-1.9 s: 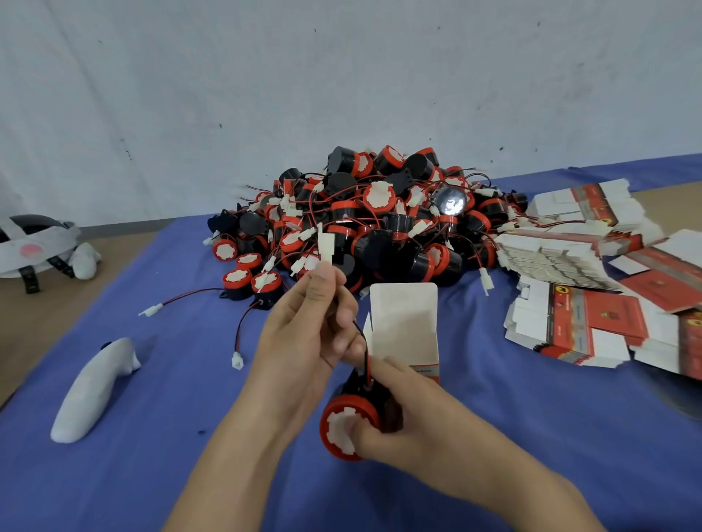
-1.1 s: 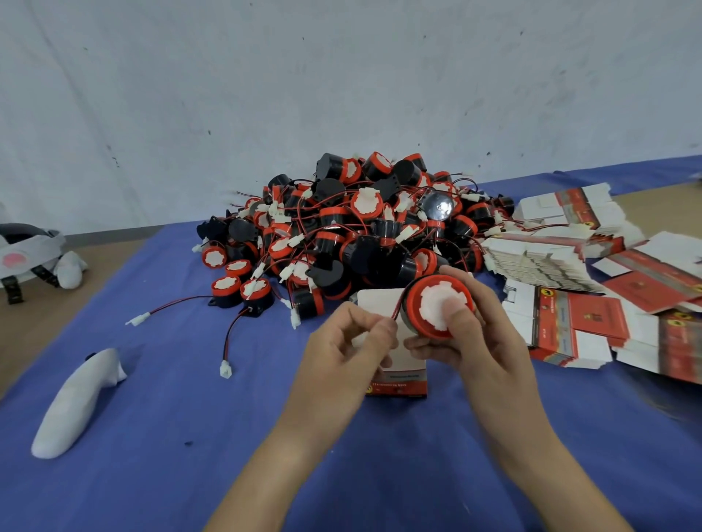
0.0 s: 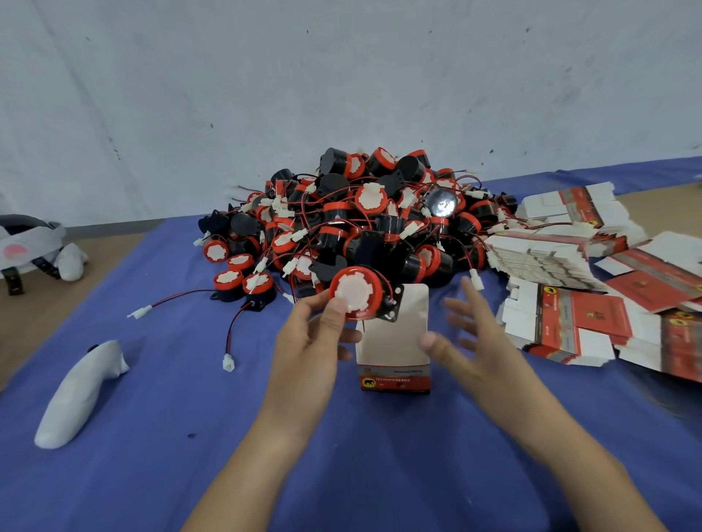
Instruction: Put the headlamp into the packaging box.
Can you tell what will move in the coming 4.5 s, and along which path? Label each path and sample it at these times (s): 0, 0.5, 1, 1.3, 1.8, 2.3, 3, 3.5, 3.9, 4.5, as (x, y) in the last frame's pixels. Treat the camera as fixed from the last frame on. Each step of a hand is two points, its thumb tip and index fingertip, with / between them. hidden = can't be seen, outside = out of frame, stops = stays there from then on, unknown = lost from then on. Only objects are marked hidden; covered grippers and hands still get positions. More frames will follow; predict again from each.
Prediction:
red and black headlamp: (361, 293) (374, 316) (377, 345) (379, 341) (389, 347) (385, 346) stops
red and white packaging box: (394, 353) (397, 331) (376, 339) (375, 335) (385, 338) (385, 344) stops
left hand: (341, 298)/(349, 292) (352, 316)/(360, 303) (366, 340)/(368, 329) (369, 334)/(362, 332) (374, 355)/(378, 349) (355, 352)/(368, 333) (340, 377)/(358, 351) (346, 356)/(371, 334) (346, 361)/(367, 318) (327, 368)/(357, 318)
right hand: (426, 344)/(456, 270) (379, 362)/(407, 301) (373, 373)/(389, 312) (381, 370)/(408, 298) (386, 372)/(383, 329) (381, 367)/(382, 328) (378, 367)/(391, 340) (377, 363)/(396, 312) (374, 362)/(396, 326) (369, 363)/(397, 334)

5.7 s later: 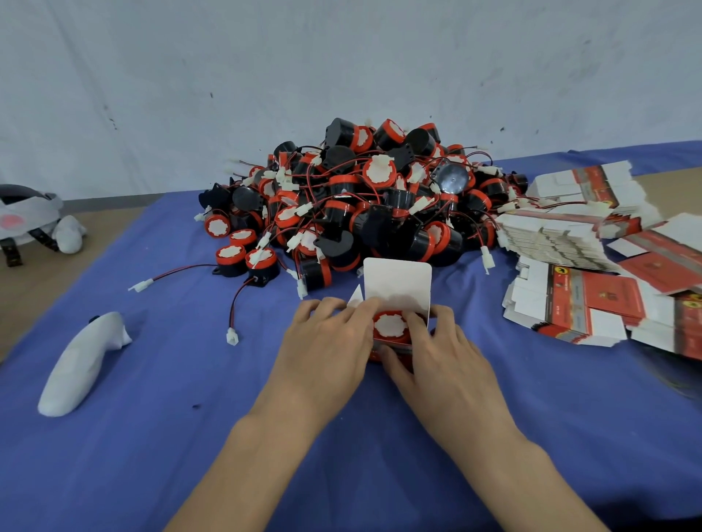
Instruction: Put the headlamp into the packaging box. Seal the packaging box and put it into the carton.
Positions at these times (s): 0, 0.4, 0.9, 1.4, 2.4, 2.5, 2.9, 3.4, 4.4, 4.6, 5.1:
red and white packaging box: (395, 325) (396, 322) (396, 324) (391, 325) (389, 333) (389, 334) (389, 334) (390, 337) (397, 344) stops
left hand: (362, 331)/(376, 307) (374, 338)/(383, 307) (377, 334)/(379, 307) (375, 322)/(377, 290) (364, 324)/(380, 321) (365, 323)/(379, 322) (359, 319)/(372, 317) (356, 322)/(362, 294) (368, 320)/(380, 323) (386, 356)/(385, 326) (389, 364)/(389, 340)
right hand: (380, 342)/(399, 309) (381, 340)/(406, 305) (395, 358)/(428, 356) (388, 335)/(396, 280) (414, 317)/(412, 327) (411, 321)/(406, 327) (415, 319)/(406, 320) (417, 322)/(408, 301) (421, 322)/(398, 323) (403, 351)/(398, 326) (403, 352)/(393, 338)

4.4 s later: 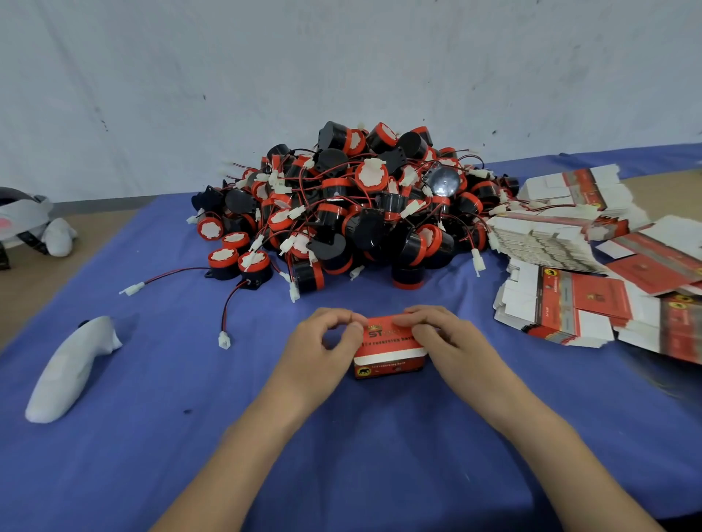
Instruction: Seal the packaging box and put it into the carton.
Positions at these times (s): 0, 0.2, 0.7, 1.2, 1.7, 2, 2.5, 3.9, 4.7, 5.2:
red and white packaging box: (388, 347) (387, 347) (387, 346) (386, 349) (388, 348) (386, 348) (386, 348) (374, 334) (392, 327) (388, 320)
left hand: (360, 323)/(372, 326) (377, 359)/(376, 329) (381, 367)/(381, 342) (370, 340)/(386, 325) (369, 349)/(390, 329) (377, 368)/(390, 329) (373, 369)/(394, 341) (353, 307)/(371, 315) (372, 296)/(383, 300) (380, 303)/(373, 285)
right hand: (412, 324)/(389, 326) (394, 354)/(389, 328) (394, 355)/(384, 341) (399, 333)/(382, 324) (405, 329)/(386, 332) (401, 331)/(389, 338) (397, 338)/(389, 339) (395, 309)/(375, 314) (395, 291)/(371, 294) (394, 307)/(397, 278)

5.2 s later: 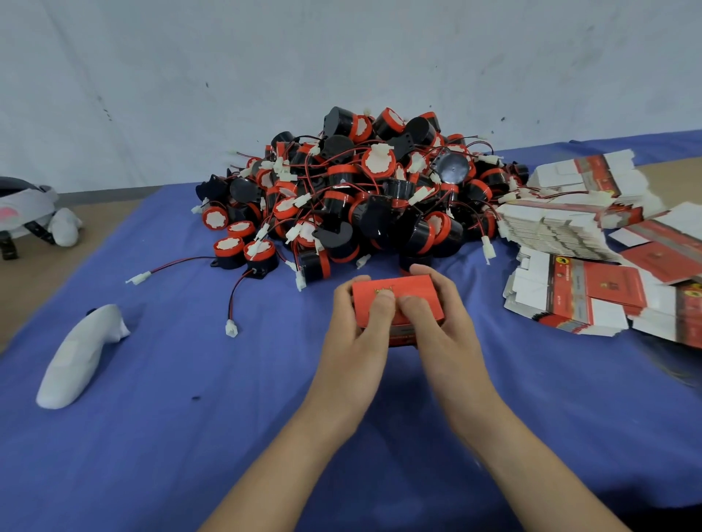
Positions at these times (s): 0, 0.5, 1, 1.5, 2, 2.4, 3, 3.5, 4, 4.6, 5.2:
red and white packaging box: (397, 307) (396, 312) (397, 319) (400, 321) (399, 323) (390, 338) (389, 331) (393, 333) (407, 315) (399, 305) (403, 304)
left hand: (389, 290)/(382, 272) (355, 283)/(376, 273) (390, 285)/(391, 290) (370, 280)/(393, 293) (364, 284)/(393, 292) (345, 278)/(379, 305) (346, 269)/(380, 295) (392, 285)/(391, 305) (413, 307)/(388, 276) (388, 294)/(392, 265) (367, 286)/(380, 267)
right hand: (403, 294)/(406, 265) (433, 286)/(407, 266) (410, 287)/(397, 296) (427, 284)/(397, 294) (432, 283)/(398, 296) (404, 293)/(387, 316) (421, 287)/(390, 307) (418, 287)/(393, 313) (445, 276)/(410, 292) (403, 294)/(399, 282) (412, 291)/(402, 279)

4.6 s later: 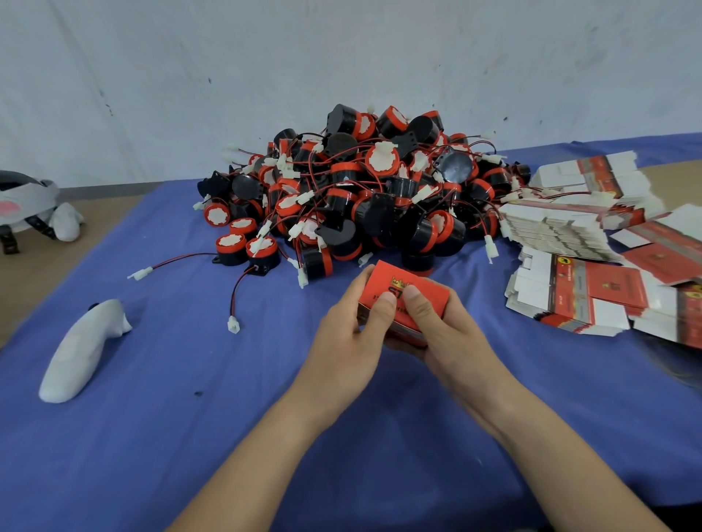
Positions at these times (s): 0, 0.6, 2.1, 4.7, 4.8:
left hand: (392, 291)/(396, 262) (371, 283)/(383, 265) (360, 275)/(389, 278) (593, 243)/(633, 285) (475, 244)/(498, 276)
right hand: (407, 291)/(402, 280) (416, 289)/(406, 277) (407, 310)/(400, 272) (551, 314)/(579, 271) (480, 313)/(492, 266)

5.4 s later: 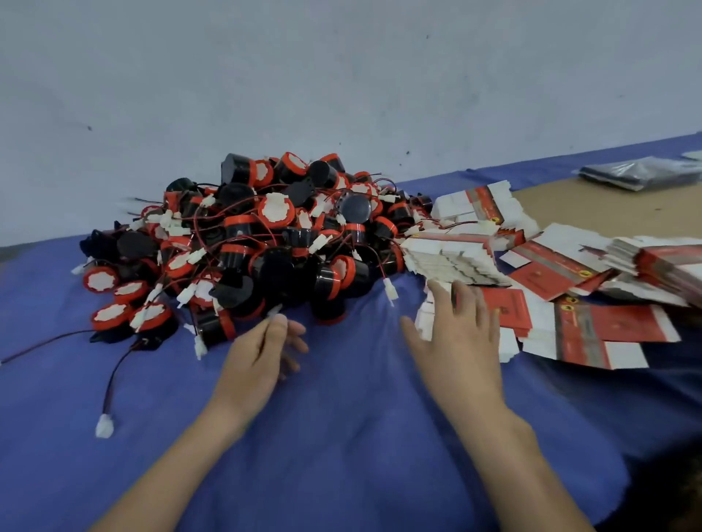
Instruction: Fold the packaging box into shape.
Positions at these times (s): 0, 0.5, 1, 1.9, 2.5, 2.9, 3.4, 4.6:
red and white packaging box blank: (499, 315) (487, 305) (379, 336) (306, 341) (301, 347) (306, 344) (312, 339) (296, 357)
left hand: (281, 317)/(304, 334) (317, 297)/(346, 310) (300, 322)/(350, 327) (319, 379)/(278, 320) (339, 379)/(269, 300) (348, 377)/(272, 296) (346, 378)/(258, 295) (234, 335)/(271, 323)
right hand: (407, 315)/(430, 285) (468, 314)/(445, 303) (436, 294)/(409, 311) (329, 337)/(315, 302) (312, 360)/(291, 304) (319, 348)/(305, 297) (337, 331)/(327, 295) (317, 348)/(344, 275)

